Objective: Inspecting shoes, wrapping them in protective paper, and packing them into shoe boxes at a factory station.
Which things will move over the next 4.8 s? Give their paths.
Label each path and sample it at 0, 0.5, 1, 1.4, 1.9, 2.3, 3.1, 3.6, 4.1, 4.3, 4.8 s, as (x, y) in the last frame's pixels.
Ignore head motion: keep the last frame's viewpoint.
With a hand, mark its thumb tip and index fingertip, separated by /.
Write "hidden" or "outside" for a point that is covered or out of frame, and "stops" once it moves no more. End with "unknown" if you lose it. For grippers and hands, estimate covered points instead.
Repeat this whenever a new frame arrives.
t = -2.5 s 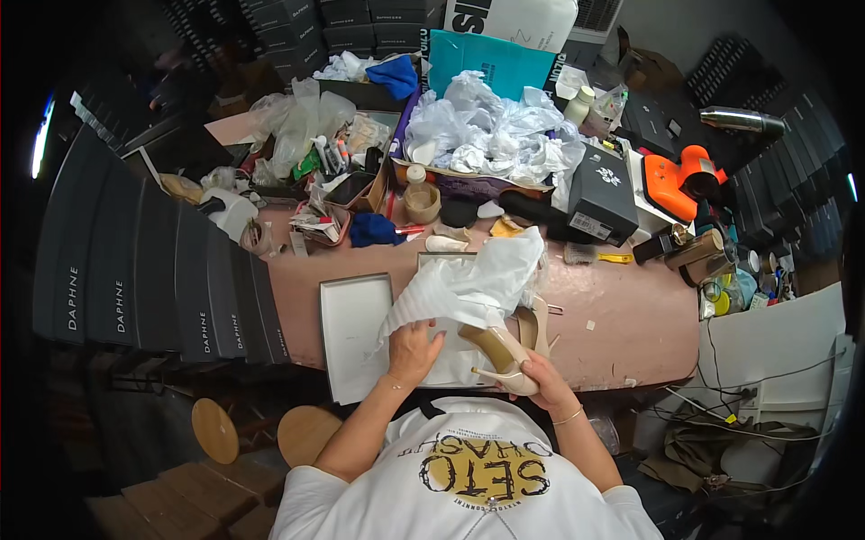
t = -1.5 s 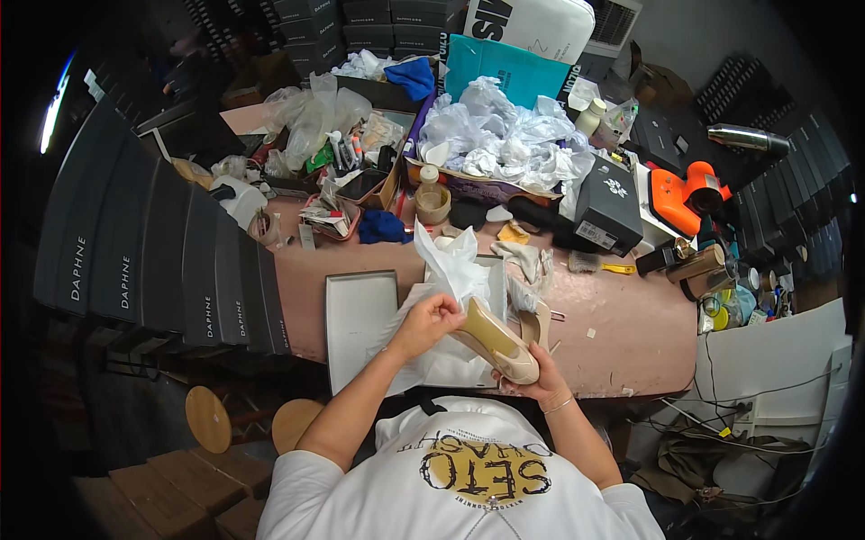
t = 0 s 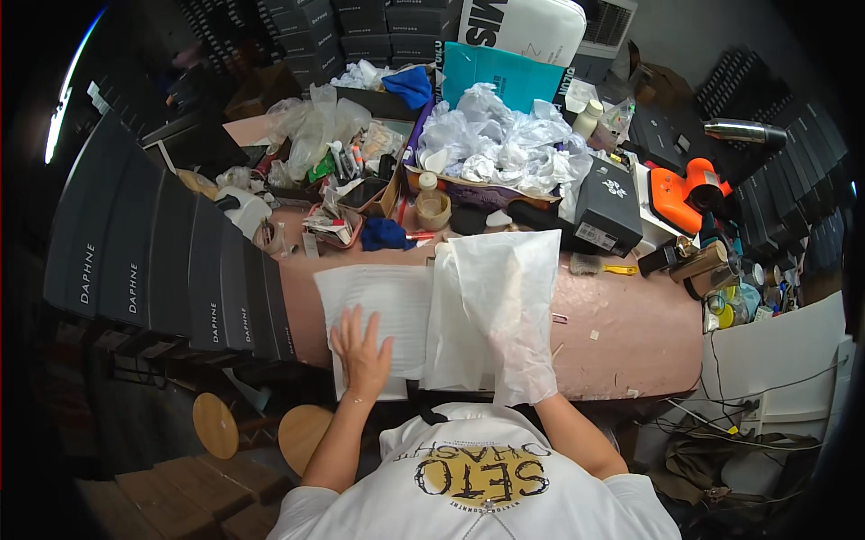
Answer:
white protective shoe bag: (497, 300) (451, 292) (516, 343) (538, 328) (457, 324) (454, 321) (442, 325) hidden hidden hidden hidden
white protective shoe bag: hidden hidden (460, 318) (462, 291) (371, 278) (388, 273) (582, 298) (582, 298) (582, 298) (587, 300) (526, 259)
white ribbed wrapping sheet: (380, 310) (403, 325) (409, 311) (368, 325) (392, 373) (392, 373) (394, 335) (454, 323) (471, 322) (474, 305) (459, 347)
left hand: (392, 342)/(374, 315) (445, 313)/(442, 302) (393, 302)/(404, 300) (421, 293)/(419, 281) (334, 281)/(343, 275) (371, 275)/(373, 261) (373, 342)/(359, 327) (427, 351)/(426, 325) (472, 339)/(468, 324) (487, 333)/(488, 319) (450, 281)/(471, 267)
right hand: (498, 342)/(494, 323) (484, 395)/(484, 355) (532, 356)/(523, 338) (538, 356)/(533, 323) (454, 356)/(459, 333) (455, 335)/(466, 308) (453, 354)/(459, 318) (452, 357)/(452, 335) (565, 320)/(576, 298) (544, 283)/(546, 266) (496, 345)/(494, 334)

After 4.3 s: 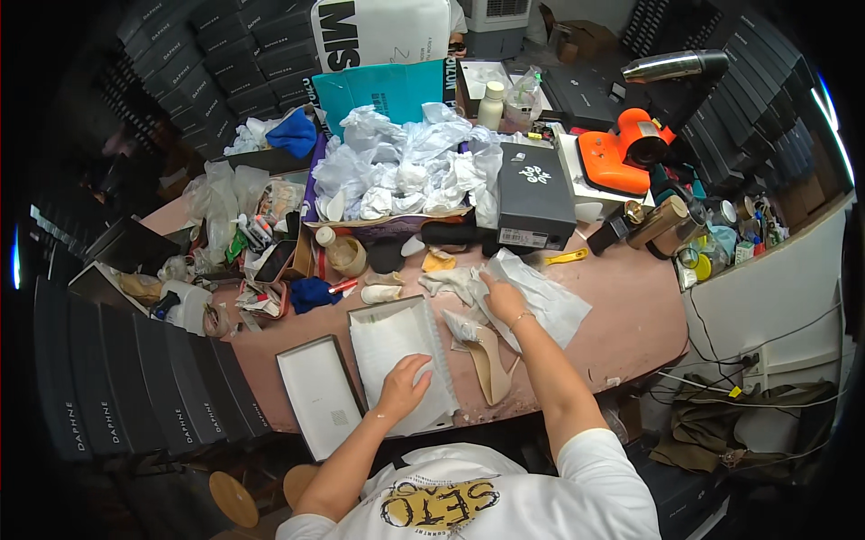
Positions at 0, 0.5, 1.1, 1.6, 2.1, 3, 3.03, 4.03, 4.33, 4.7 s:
beige high-heeled shoe: (487, 362) (487, 362) (493, 366) (425, 361) (430, 376) hidden hidden hidden hidden hidden
white protective shoe bag: (539, 300) (437, 299) (326, 324) (349, 340) (333, 343) (305, 388) (310, 387) (400, 333) (400, 356) hidden
white ribbed wrapping sheet: (403, 354) (388, 408) (388, 408) (388, 408) (388, 408) (388, 408) (388, 408) (428, 343) (474, 332) (394, 347)
left hand: (430, 373)/(427, 358) (370, 338)/(386, 319) (352, 355)/(349, 346) (340, 364)/(339, 350) (372, 374)/(372, 361) (318, 409)/(305, 384) (319, 412)/(304, 381) (419, 354)/(402, 342) (382, 384)/(362, 365) (375, 423)/(364, 413)
right hand: (487, 295)/(485, 277) (429, 394)/(422, 385) (501, 405)/(504, 384) (464, 353)/(432, 354) (482, 364)/(439, 363) (401, 438)/(384, 409) (414, 426)/(397, 398) (436, 408)/(435, 400) (533, 374)/(533, 371) (386, 404)/(371, 354)

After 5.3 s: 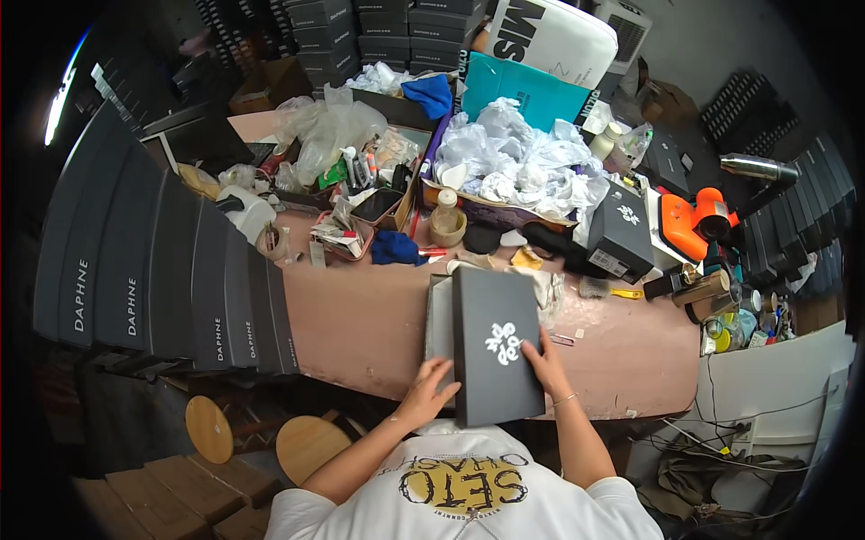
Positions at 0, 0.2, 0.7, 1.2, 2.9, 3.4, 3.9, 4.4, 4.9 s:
dark gray shoe box base: (443, 337) (457, 343) (579, 367) (651, 372) stops
dark gray shoe box lid with white logo: (500, 344) (463, 338) (590, 363) (666, 369) stops
dark gray shoe box base: (85, 240) (85, 240) (85, 240) (85, 240) (85, 240) (85, 240) (85, 240) (81, 252) (411, 394)
dark gray shoe box lid with white logo: (55, 228) (55, 228) (55, 228) (55, 228) (55, 228) (55, 228) (55, 228) (53, 213) (417, 360)
left hand: (451, 380)/(442, 358) (421, 356)/(414, 349) (526, 398)/(523, 368) (507, 401)/(508, 387) unknown
right hand: (518, 340)/(530, 320) (476, 338)/(497, 324) (610, 381)/(604, 365) (611, 373)/(618, 363) unknown

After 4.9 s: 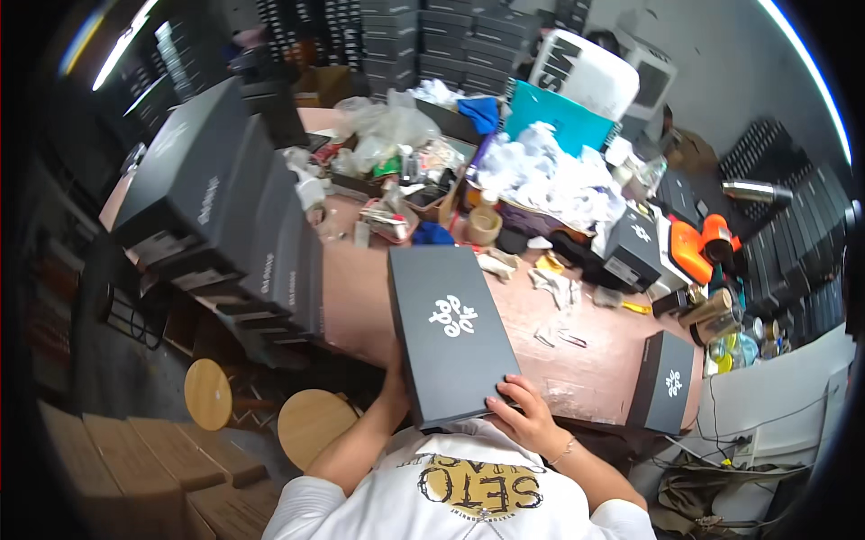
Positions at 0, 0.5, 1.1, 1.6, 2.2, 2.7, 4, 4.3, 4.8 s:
dark gray shoe box base: (450, 337) (513, 321) (518, 284) (518, 284) (518, 284) (492, 282) (502, 285) (500, 297) (487, 311)
dark gray shoe box lid with white logo: (453, 320) (509, 311) (416, 286) stops
translucent white wrapping sheet: hidden hidden (503, 328) (551, 340) (447, 318) (425, 300) (534, 261) (535, 267) (530, 274)
white shoe in a translucent bag: hidden hidden hidden (502, 295) (571, 305) (578, 311) stops
white pointed-toe heeled shoe: hidden hidden hidden hidden (459, 356) (469, 339) (481, 291) (480, 294) (474, 315)
translucent white shoe bag: hidden hidden hidden hidden (467, 360) (472, 343) (487, 293) (486, 297) (477, 320)
left hand: (398, 337)/(430, 328) (462, 341)/(460, 338) (454, 354)/(454, 345) (468, 388)/(481, 372) (396, 344)/(402, 350) (464, 296)/(456, 280) (465, 272)/(482, 286) (465, 277)/(482, 288) (452, 325)/(436, 304)
right hand: (491, 418)/(489, 401) (538, 349)/(534, 357) (522, 351)/(529, 341) (500, 329)/(506, 307) (553, 349)/(555, 329) (507, 378)/(512, 371) (531, 313)/(535, 296) (528, 281)/(541, 274) (473, 338)/(494, 317)

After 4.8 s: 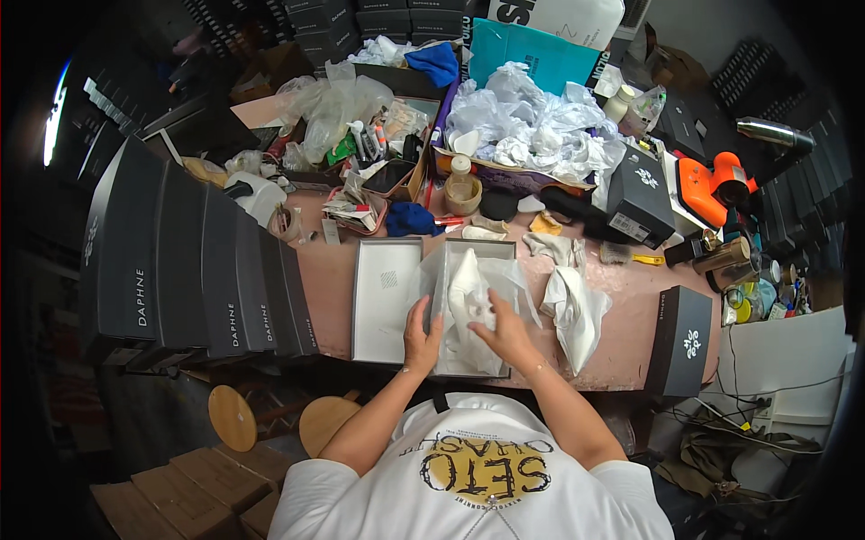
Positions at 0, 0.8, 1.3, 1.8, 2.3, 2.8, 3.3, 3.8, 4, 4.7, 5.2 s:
white pointed-toe heeled shoe: (468, 297) (458, 295) (435, 310) (435, 322) (444, 331) (518, 353) (488, 325) (430, 340) (432, 340) (442, 335) (446, 356)
translucent white shoe bag: (469, 308) (458, 302) (454, 309) (451, 323) (447, 336) (420, 269) (478, 319) stops
crumpled white tissue stuffing: hidden hidden hidden hidden hidden (506, 327) (491, 302) (453, 268) stops
white toe-shaped shoe insert: hidden hidden hidden hidden hidden hidden hidden (422, 320) (422, 323) (482, 296) (482, 296)
left hand: (443, 318)/(423, 297) (436, 310)/(442, 293) (424, 312)/(429, 292) (388, 287)/(411, 283) (401, 294)/(425, 294) (370, 238)/(388, 230) (471, 309)/(500, 314) (394, 326)/(433, 321) (392, 329)/(430, 320) (411, 332)/(439, 323) (412, 296)/(421, 299)
right hand: (468, 330)/(488, 300) (465, 348)/(487, 308) (460, 345)/(456, 325) (501, 374)/(496, 355) (497, 383)/(489, 343) (549, 392)/(548, 382) (497, 386)/(504, 371) (479, 306)/(485, 306) (463, 308)/(467, 303) (434, 348)/(431, 329) (409, 341)/(416, 335)

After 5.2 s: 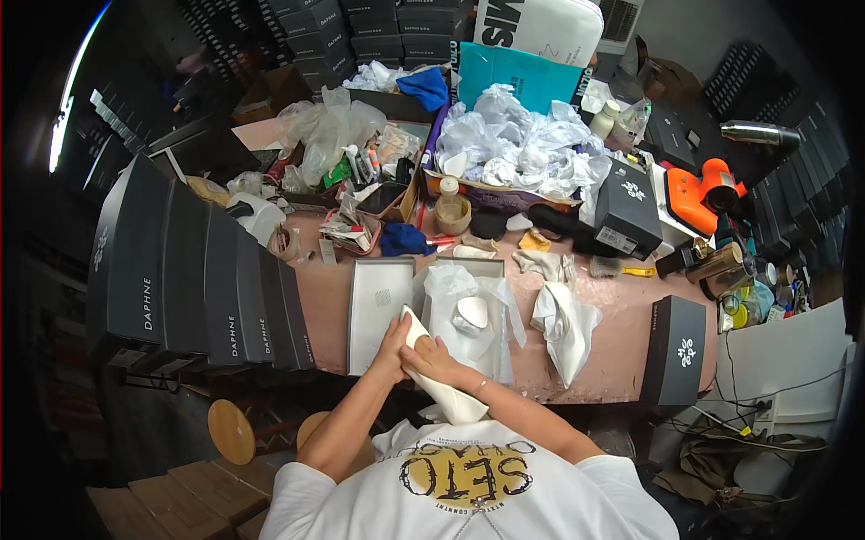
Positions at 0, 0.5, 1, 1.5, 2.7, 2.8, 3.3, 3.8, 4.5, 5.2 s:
white pointed-toe heeled shoe: (439, 370) (451, 366) (446, 371) (439, 358) (418, 353) (428, 352) (451, 355) (470, 352) (499, 342) (501, 342)
crumpled white tissue stuffing: (449, 285) (449, 285) (449, 285) (449, 285) (462, 287) (464, 287) (448, 330) (467, 316) hidden hidden
white toe-shaped shoe insert: (472, 312) (472, 312) (472, 312) (469, 302) (413, 328) (423, 328) hidden hidden hidden hidden
left hand: (405, 311)/(415, 315) (425, 306)/(440, 305) (412, 311)/(425, 309) (411, 338)/(445, 340) (407, 346)/(434, 344) (405, 338)/(440, 337) (447, 344)/(449, 333) (470, 360)/(472, 338) (451, 309)/(469, 307) (452, 305)/(464, 306)
right hand: (402, 354)/(409, 349) (436, 361)/(435, 350) (420, 329)/(417, 335) (482, 317)/(484, 308) (472, 322)/(470, 312) (469, 320)/(465, 311) (456, 344)/(451, 324) (465, 324)/(481, 279) (557, 364)/(513, 353) (548, 356)/(514, 354)

